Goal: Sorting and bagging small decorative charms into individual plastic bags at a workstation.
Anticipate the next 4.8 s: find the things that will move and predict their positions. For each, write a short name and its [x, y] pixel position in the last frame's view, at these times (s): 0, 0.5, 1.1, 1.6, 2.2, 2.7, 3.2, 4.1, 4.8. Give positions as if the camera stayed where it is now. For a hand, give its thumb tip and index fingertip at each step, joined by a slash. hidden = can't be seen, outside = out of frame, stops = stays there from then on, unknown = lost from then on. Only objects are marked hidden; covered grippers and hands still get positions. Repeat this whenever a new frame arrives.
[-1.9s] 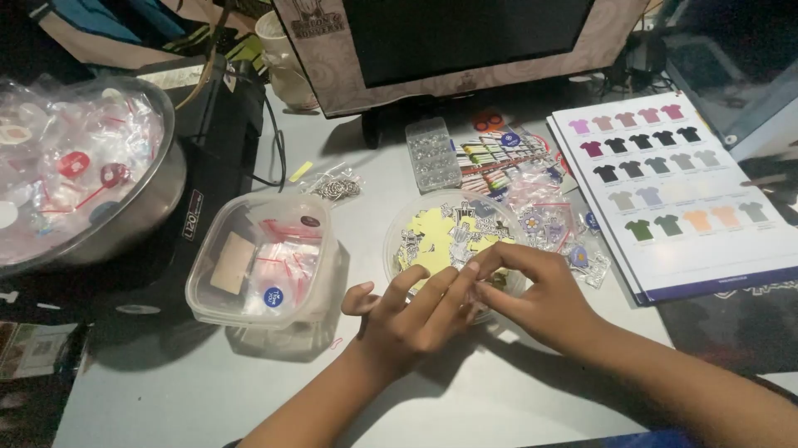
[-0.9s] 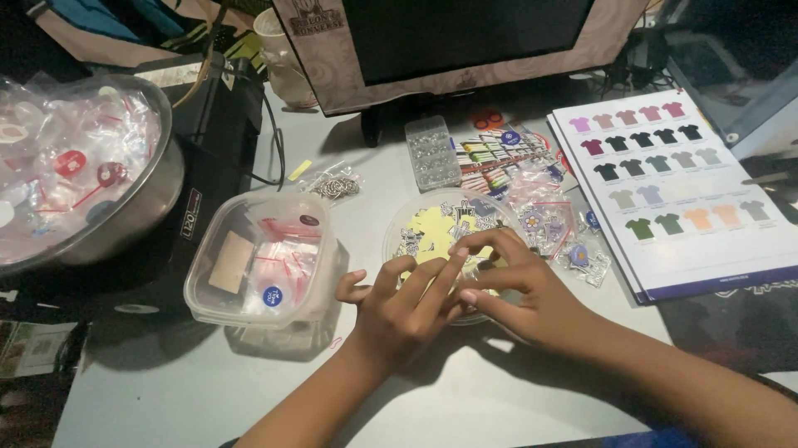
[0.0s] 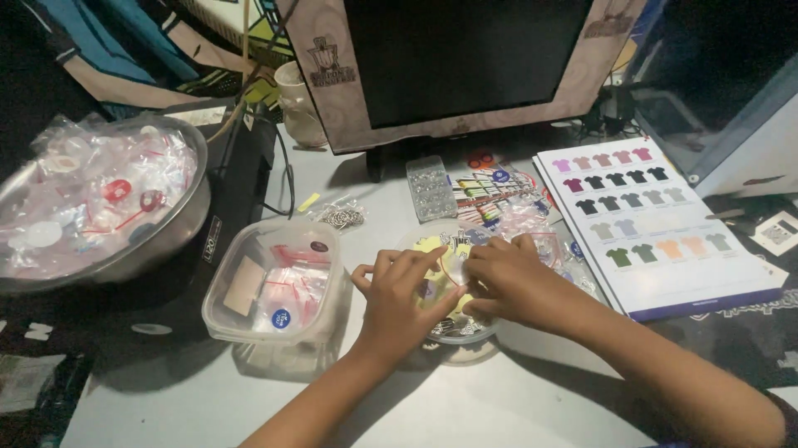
small clear zip bag with round blue sticker: [446, 274] [434, 266] [440, 267] [447, 268] [444, 271] [453, 279] [463, 293] [453, 271] [437, 265]
black-and-white lettered charm: hidden hidden [479, 237] [459, 251] [450, 262] [457, 275] hidden hidden hidden
left hand: [460, 293]/[445, 252] [450, 279]/[432, 242] [446, 284]/[433, 245] [454, 288]/[443, 245] [445, 284]/[437, 243] [459, 295]/[455, 253] [474, 304]/[468, 266] [463, 294]/[448, 251] [453, 286]/[438, 236]
right hand: [471, 312]/[476, 299] [456, 278]/[467, 258] [474, 235]/[472, 224] [462, 258]/[469, 252] [459, 266]/[452, 252] [457, 273]/[457, 267] [463, 284]/[480, 288] [461, 270]/[452, 263] [465, 272]/[469, 262]

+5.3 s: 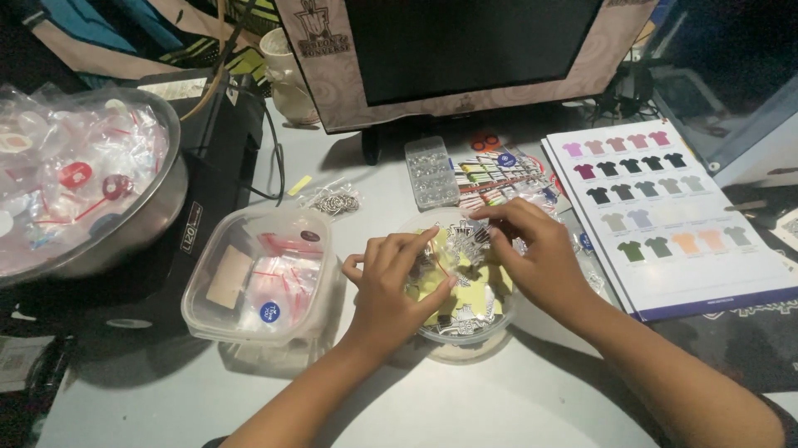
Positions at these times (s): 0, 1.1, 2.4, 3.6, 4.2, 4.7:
small clear zip bag with round blue sticker: [434, 260] [440, 261] [450, 273] [445, 259] [445, 272] [447, 273]
black-and-white lettered charm: hidden [451, 254] [450, 268] [441, 256] [436, 272] [438, 272]
left hand: [452, 282]/[436, 230] [447, 281]/[436, 234] [453, 285]/[448, 243] [426, 258]/[425, 256] [425, 252]/[427, 256] [432, 257]/[435, 256]
right hand: [490, 233]/[475, 215] [463, 259]/[460, 248] [466, 261]/[456, 253] [464, 260]/[465, 253] [465, 269]/[463, 264] [459, 273]/[462, 272]

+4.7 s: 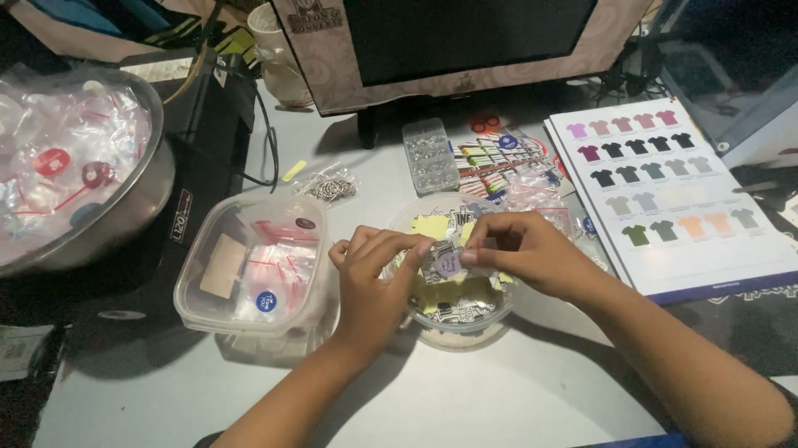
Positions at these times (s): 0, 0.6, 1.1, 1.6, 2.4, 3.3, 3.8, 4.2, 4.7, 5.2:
small clear zip bag with round blue sticker: [446, 261] [453, 269] [449, 263] [450, 261] [449, 249] [460, 272] [453, 257] stops
left hand: [430, 245]/[434, 244] [436, 249]/[435, 250] [430, 246]/[430, 247] [430, 250]/[431, 246] [441, 264]/[435, 229] [473, 288]/[462, 251] [455, 276]/[443, 233] stops
right hand: [459, 261]/[462, 260] [464, 261]/[471, 261] [469, 261]/[459, 254] [471, 262]/[463, 255] [467, 249]/[461, 239] [455, 275]/[466, 257] [483, 284]/[493, 256] [484, 271]/[493, 259] [479, 266]/[482, 247] [497, 210]/[487, 207]

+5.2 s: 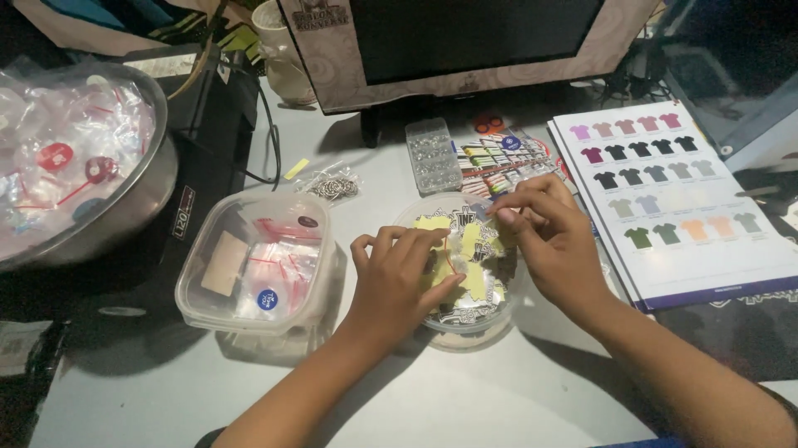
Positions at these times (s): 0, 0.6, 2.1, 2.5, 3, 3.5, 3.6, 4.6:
black-and-white lettered charm: [496, 214] [471, 243] [467, 249] [465, 255] [466, 262] hidden hidden hidden
left hand: [454, 277]/[444, 236] [454, 276]/[444, 235] [455, 272]/[446, 228] [456, 270]/[457, 237] [462, 275]/[457, 240] [459, 275]/[466, 252] [461, 277]/[468, 253] [443, 253]/[414, 197]
right hand: [501, 211]/[491, 208] [486, 247]/[476, 238] [465, 250]/[464, 239] [463, 265]/[475, 244] [475, 266]/[478, 251] [471, 261]/[470, 248] [471, 263]/[464, 243] [470, 260]/[482, 252]

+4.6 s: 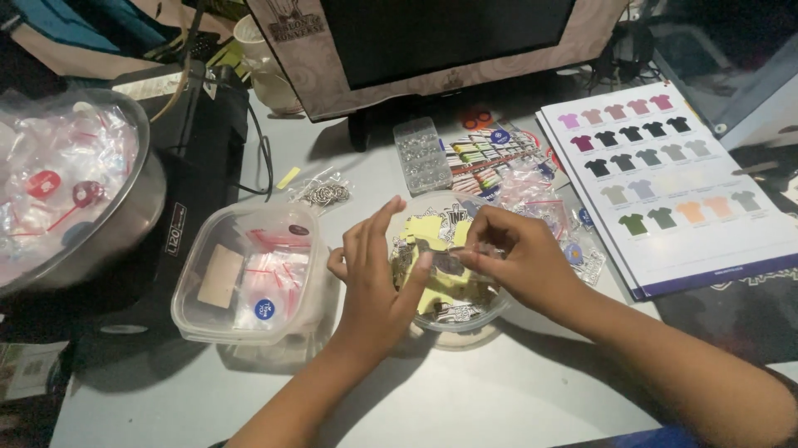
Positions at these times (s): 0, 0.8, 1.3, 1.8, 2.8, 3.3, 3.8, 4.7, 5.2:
left hand: [427, 254]/[395, 199] [445, 266]/[441, 260] [446, 266]/[444, 254] [448, 270]/[443, 263] [427, 257]/[418, 224] [423, 254]/[427, 245] [448, 270]/[448, 263] [428, 258]/[424, 251] [413, 246]/[419, 239]
right hand: [456, 259]/[469, 250] [454, 272]/[470, 261] [456, 275]/[471, 257] [450, 278]/[458, 269] [463, 253]/[459, 242] [462, 264]/[449, 251] [458, 276]/[457, 271] [458, 260]/[468, 257] [455, 256]/[446, 250]

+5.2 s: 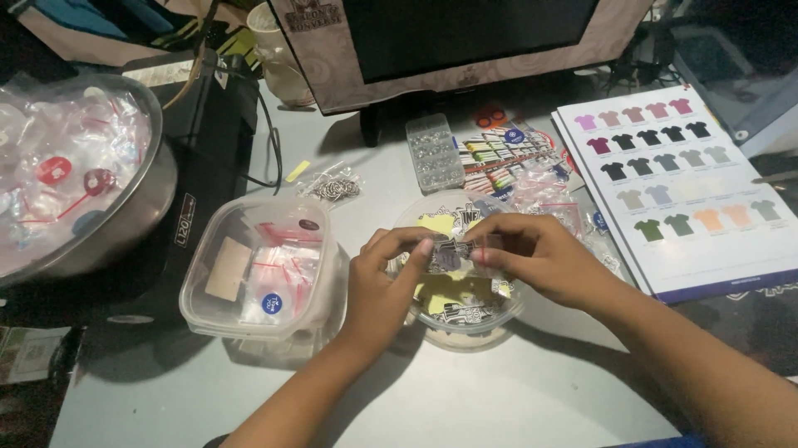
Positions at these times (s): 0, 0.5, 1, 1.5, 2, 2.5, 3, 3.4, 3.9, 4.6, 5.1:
small clear zip bag with round blue sticker: [450, 254] [458, 244] [452, 248] [453, 244] [456, 241] [449, 238] [453, 242] [458, 247] [448, 235] [563, 178] [544, 196]
left hand: [428, 245]/[434, 238] [450, 264]/[439, 228] [437, 265]/[435, 229] [438, 261]/[435, 220] [436, 259]/[434, 229] [422, 249]/[428, 222] [425, 251]/[428, 224] [439, 261]/[441, 232] [434, 249]/[422, 226] [445, 280]/[455, 256] [287, 290]/[279, 299]
right hand: [471, 257]/[462, 250] [480, 243]/[472, 244] [475, 262]/[470, 251] [474, 257]/[470, 251] [478, 245]/[474, 242] [482, 246]/[469, 237] [479, 250]/[475, 245] [479, 253]/[480, 248] [479, 260]/[476, 231] [587, 180]/[568, 142] [566, 175]/[575, 140]

